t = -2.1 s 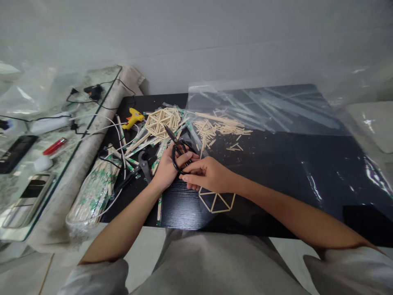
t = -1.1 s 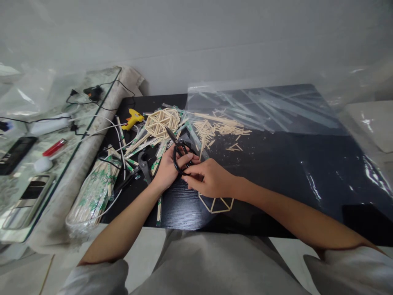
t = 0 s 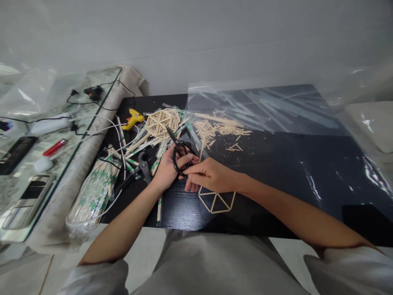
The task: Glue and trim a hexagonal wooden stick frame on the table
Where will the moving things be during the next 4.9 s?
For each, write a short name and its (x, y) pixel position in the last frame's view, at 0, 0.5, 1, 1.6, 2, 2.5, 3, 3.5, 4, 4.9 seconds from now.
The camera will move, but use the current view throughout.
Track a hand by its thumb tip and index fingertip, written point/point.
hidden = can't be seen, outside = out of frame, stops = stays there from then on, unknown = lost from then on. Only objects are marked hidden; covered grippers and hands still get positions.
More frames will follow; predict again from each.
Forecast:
black scissors: (179, 147) (179, 148) (181, 149) (178, 147) (177, 147) (179, 148) (180, 149) (164, 144) (160, 146) (159, 147)
left hand: (194, 154)/(188, 151) (193, 154)/(188, 151) (197, 158)/(190, 153) (192, 153)/(188, 150) (191, 152)/(187, 148) (193, 155)/(188, 150) (196, 159)/(188, 152) (182, 146)/(174, 143) (182, 146)/(170, 143) (181, 146)/(169, 144)
right hand: (190, 178)/(185, 189) (185, 178)/(183, 186) (180, 185)/(191, 187) (182, 175)/(186, 188) (186, 174)/(179, 182) (185, 177)/(185, 182) (180, 181)/(189, 184) (184, 169)/(188, 166) (183, 169)/(180, 174) (184, 167)/(182, 173)

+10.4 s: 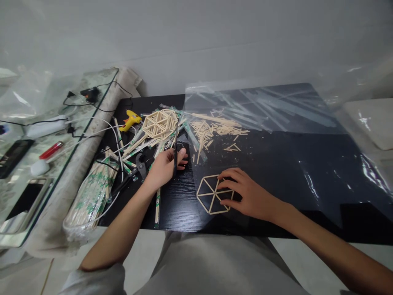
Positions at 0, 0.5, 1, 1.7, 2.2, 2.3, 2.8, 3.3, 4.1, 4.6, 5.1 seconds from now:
black scissors: (176, 152) (183, 158) (191, 170) (184, 143) (181, 167) (179, 174) (161, 215) (165, 217) (173, 214) stops
hexagonal wooden stick frame: (215, 194) (215, 194) (215, 194) (223, 175) (210, 185) (210, 187) stops
clear plastic sheet: (274, 147) (274, 147) (274, 147) (277, 142) (272, 147) (270, 147) (267, 144) (266, 143) (262, 143) stops
left hand: (187, 148)/(186, 157) (201, 167)/(187, 166) (206, 184)/(194, 179) (212, 161)/(190, 155) (202, 173)/(187, 177) (196, 176)/(183, 187) (183, 207)/(172, 233) (186, 207)/(174, 230) (193, 206)/(180, 228) (195, 209)/(181, 231) (194, 209)/(178, 233)
right hand: (221, 201)/(217, 191) (222, 199)/(217, 190) (233, 194)/(230, 192) (239, 244)/(216, 193) (223, 198)/(214, 200) (222, 199)/(213, 202) (230, 211)/(216, 187) (206, 197)/(201, 189) (201, 195)/(202, 183) (201, 196)/(200, 187) (200, 195)/(199, 188)

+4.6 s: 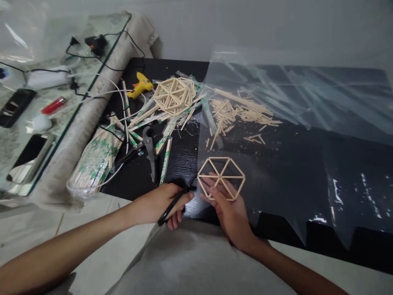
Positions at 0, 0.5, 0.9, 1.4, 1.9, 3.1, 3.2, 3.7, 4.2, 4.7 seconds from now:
black scissors: (178, 199) (178, 200) (179, 196) (182, 194) (183, 192) (186, 191) (186, 190) (186, 189) stops
left hand: (202, 198)/(182, 215) (201, 197)/(180, 217) (202, 195)/(182, 214) (205, 189)/(185, 213) (205, 190)/(187, 209) (206, 190)/(189, 204) (206, 191)/(189, 203) (205, 193)/(190, 205) (205, 192)/(190, 204) (201, 192)/(189, 204)

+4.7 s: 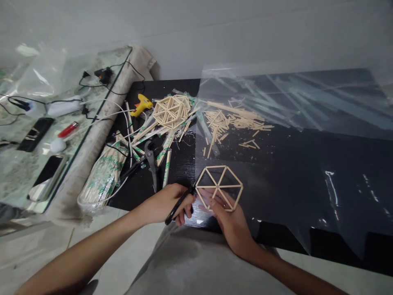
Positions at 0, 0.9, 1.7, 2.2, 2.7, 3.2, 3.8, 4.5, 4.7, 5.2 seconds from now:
black scissors: (185, 197) (186, 192) (180, 235) (196, 234) (198, 237) (206, 236) (199, 230) (200, 227) (200, 225) (200, 223)
hexagonal wooden stick frame: (219, 187) (217, 191) (217, 188) (218, 187) (219, 183) (213, 183) (204, 179) stops
clear plastic sheet: (292, 146) (291, 146) (296, 144) (301, 146) (301, 145) (303, 147) (295, 143) stops
left hand: (201, 201)/(190, 214) (204, 197)/(189, 208) (186, 246)/(175, 249) (201, 239)/(186, 249) (212, 243)/(197, 259) (226, 238)/(210, 257) (219, 230)/(203, 252) (219, 232)/(203, 248) (219, 232)/(204, 249) (217, 226)/(204, 244)
right hand: (207, 196)/(201, 186) (208, 210)/(200, 195) (251, 213)/(230, 197) (244, 207)/(229, 200) (247, 201)/(229, 194) (237, 201)/(221, 190) (226, 196)/(210, 185) (225, 197)/(209, 189) (225, 197)/(209, 191) (225, 197)/(207, 194)

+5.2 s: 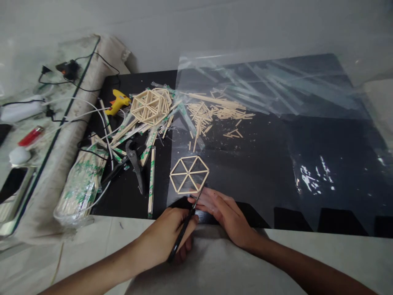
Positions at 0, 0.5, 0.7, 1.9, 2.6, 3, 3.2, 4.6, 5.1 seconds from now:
black scissors: (189, 218) (189, 214) (190, 213) (193, 208) (193, 207) (191, 208) (192, 207) (155, 167) (165, 170)
hexagonal wooden stick frame: (189, 174) (189, 174) (189, 174) (189, 174) (189, 174) (189, 174) (189, 174) (195, 180) (204, 187)
clear plastic sheet: (271, 129) (271, 129) (271, 129) (270, 129) (271, 129) (272, 129) (273, 129) (267, 134) (273, 138)
left hand: (206, 218)/(195, 237) (205, 217)/(193, 235) (205, 215)/(194, 233) (209, 209)/(196, 228) (208, 210)/(196, 225) (210, 209)/(196, 225) (209, 208)/(196, 223) (178, 168)/(167, 172) (188, 177)/(175, 174)
right hand: (210, 189)/(194, 189) (210, 191)/(193, 192) (209, 190)/(192, 192) (210, 191)/(192, 209) (208, 192)/(192, 208) (210, 191)/(190, 201) (209, 192)/(189, 202) (197, 181)/(192, 177) (201, 179)/(200, 176)

